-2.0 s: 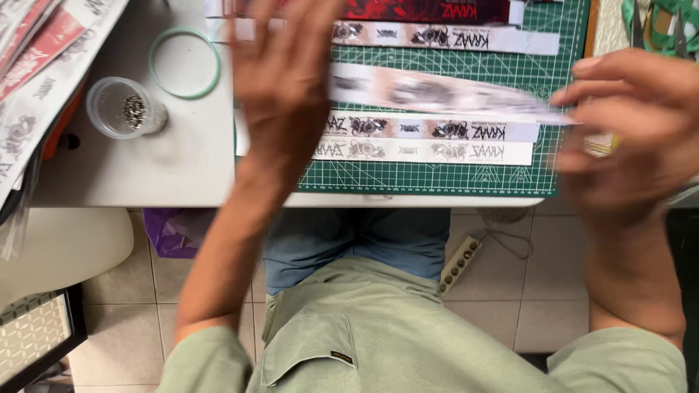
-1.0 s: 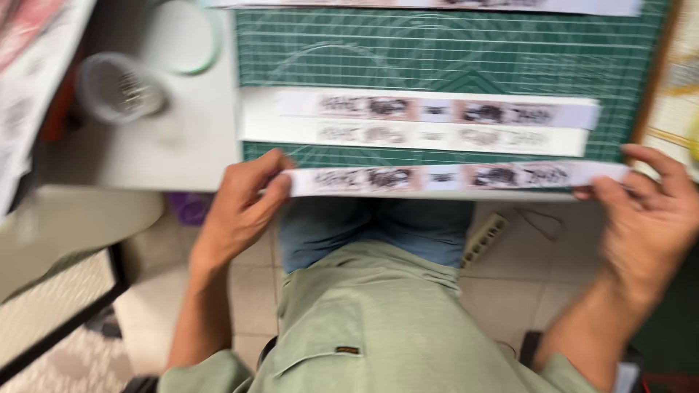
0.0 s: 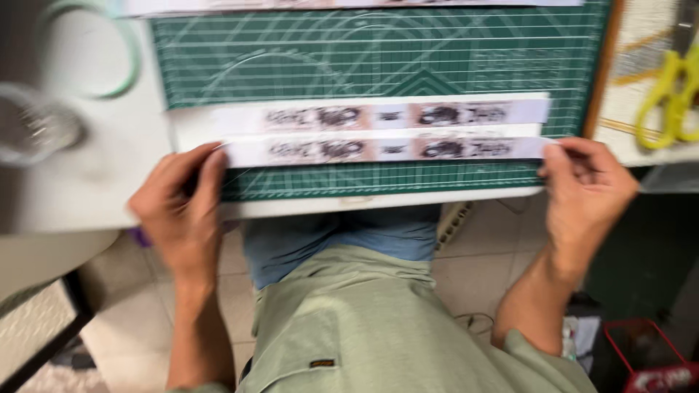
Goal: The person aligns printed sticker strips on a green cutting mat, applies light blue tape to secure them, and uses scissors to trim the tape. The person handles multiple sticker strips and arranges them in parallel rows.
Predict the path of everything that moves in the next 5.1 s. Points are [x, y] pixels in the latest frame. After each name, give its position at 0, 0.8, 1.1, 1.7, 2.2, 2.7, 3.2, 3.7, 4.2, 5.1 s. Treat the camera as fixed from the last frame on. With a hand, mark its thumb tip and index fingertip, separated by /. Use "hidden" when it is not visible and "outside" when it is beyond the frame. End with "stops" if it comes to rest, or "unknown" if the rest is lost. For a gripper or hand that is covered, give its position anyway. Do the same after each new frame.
white KRAAZ printed strip: [391, 150] [398, 135] [398, 133] [397, 132] [397, 132] [399, 131] [394, 126] [393, 127] [393, 127] [389, 141]
left hand: [218, 151]/[215, 144] [232, 137]/[221, 126] [231, 135]/[222, 124] [228, 135]/[220, 126] [231, 134]/[220, 123] [232, 134]/[224, 122] [231, 129]/[223, 116] [232, 128]/[224, 117] [229, 129]/[215, 115] [215, 150]/[214, 147]
right hand: [552, 148]/[558, 145] [547, 131]/[560, 124] [546, 130]/[559, 123] [541, 130]/[569, 122] [540, 129]/[566, 128] [542, 133]/[561, 132] [540, 124]/[546, 118] [544, 125]/[552, 117] [544, 125]/[552, 117] [538, 139]/[545, 132]

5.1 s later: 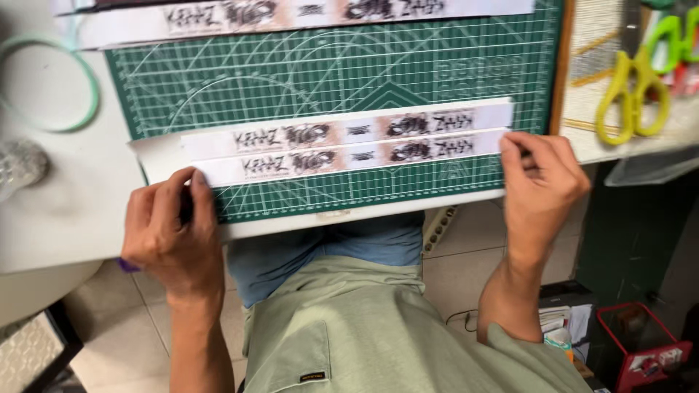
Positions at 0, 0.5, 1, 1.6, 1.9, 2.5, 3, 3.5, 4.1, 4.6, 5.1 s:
left hand: [192, 177]/[190, 174] [185, 181]/[184, 180] [194, 187]/[188, 181] [254, 208]/[193, 148] [237, 229]/[194, 151] [234, 233]/[203, 155] [232, 227]/[198, 146] [239, 224]/[207, 144] [239, 224]/[209, 146] [237, 230]/[205, 147] [215, 257]/[185, 165]
right hand: [507, 142]/[513, 136] [504, 142]/[512, 139] [511, 145]/[515, 141] [524, 137]/[523, 116] [511, 127]/[512, 110] [501, 128]/[503, 111] [504, 135]/[499, 114] [509, 131]/[504, 110] [510, 131]/[502, 109] [510, 130]/[504, 110] [508, 134]/[513, 111]

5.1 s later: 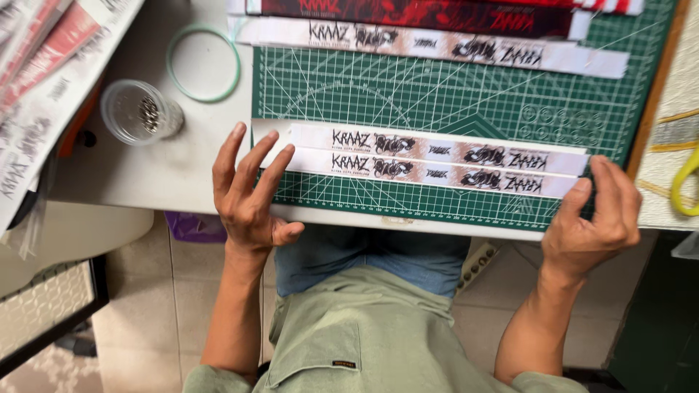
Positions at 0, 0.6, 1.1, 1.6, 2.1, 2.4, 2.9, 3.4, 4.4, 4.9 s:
thin light blue-green tape roll: [203, 64] [203, 64] [203, 64] [203, 64] [203, 64] [213, 69] [238, 102] [341, 214] [336, 227] [330, 272]
left hand: [305, 229]/[291, 148] [277, 290]/[280, 231] [358, 276]/[345, 262] [369, 285]/[347, 272] [235, 183]/[221, 174] [226, 124]/[217, 128] [252, 247]/[247, 255] [335, 379]/outside [329, 375]/[322, 381] [318, 372]/[315, 362]
right hand: [586, 183]/[595, 163] [564, 236]/[577, 220] outside unknown

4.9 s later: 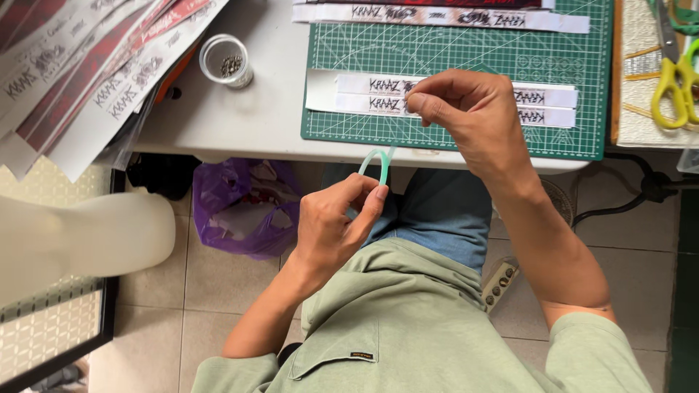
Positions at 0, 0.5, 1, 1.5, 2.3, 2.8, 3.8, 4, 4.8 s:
thin light blue-green tape roll: [374, 177] [365, 187] [332, 155] [311, 134] hidden hidden hidden hidden hidden
left hand: [382, 186]/[376, 189] [374, 183]/[379, 165] [345, 164]/[338, 135] [325, 124]/[320, 115] [330, 98]/[327, 100] [325, 122]/[329, 114] [327, 115]/[328, 107] stops
right hand: [415, 99]/[411, 95] [378, 79]/[376, 76] [354, 58]/[353, 56] [350, 45]/[350, 45] [342, 35]/[344, 30] [343, 34]/[346, 29] [344, 37]/[348, 33] stops

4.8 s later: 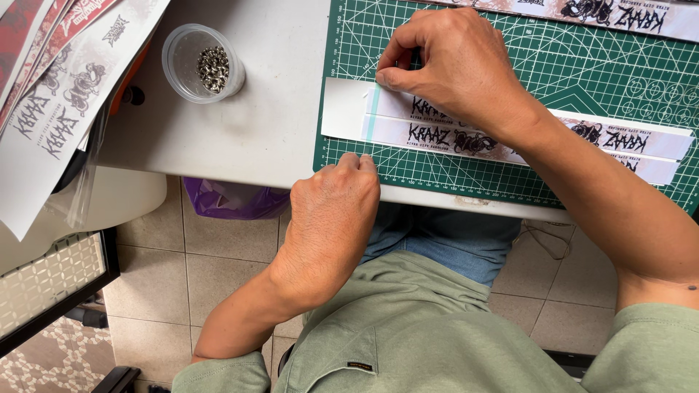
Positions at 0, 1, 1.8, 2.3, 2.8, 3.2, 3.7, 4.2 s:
right hand: [383, 76]/[391, 69] [383, 76]/[392, 71] [387, 74]/[390, 63] [377, 79]/[395, 77] [384, 74]/[390, 79] [403, 87]/[391, 88] [407, 108]/[388, 93] [396, 144]/[383, 120]

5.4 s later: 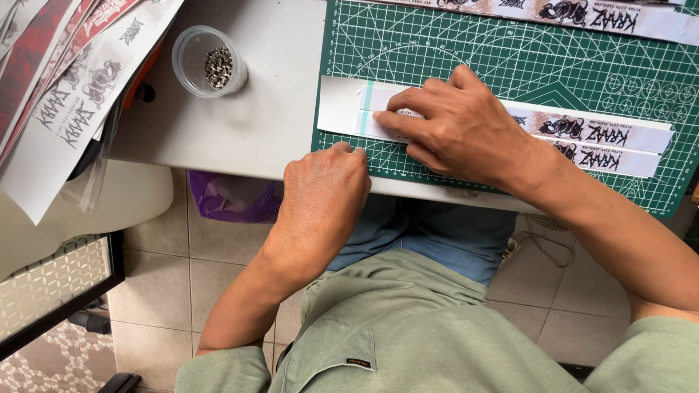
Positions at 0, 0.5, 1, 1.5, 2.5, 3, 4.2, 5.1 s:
left hand: [356, 171]/[347, 182] [352, 172]/[346, 181] [357, 169]/[350, 173] [362, 164]/[351, 168] [360, 161]/[349, 162] [356, 163]/[348, 161] [351, 149]/[348, 137] [329, 96]/[337, 76]
right hand: [401, 142]/[381, 117] [430, 148]/[423, 125] [388, 154]/[378, 131] [387, 156]/[380, 130] [376, 146]/[371, 104] [379, 124]/[370, 105] [370, 134]/[371, 106] [373, 133]/[373, 105]

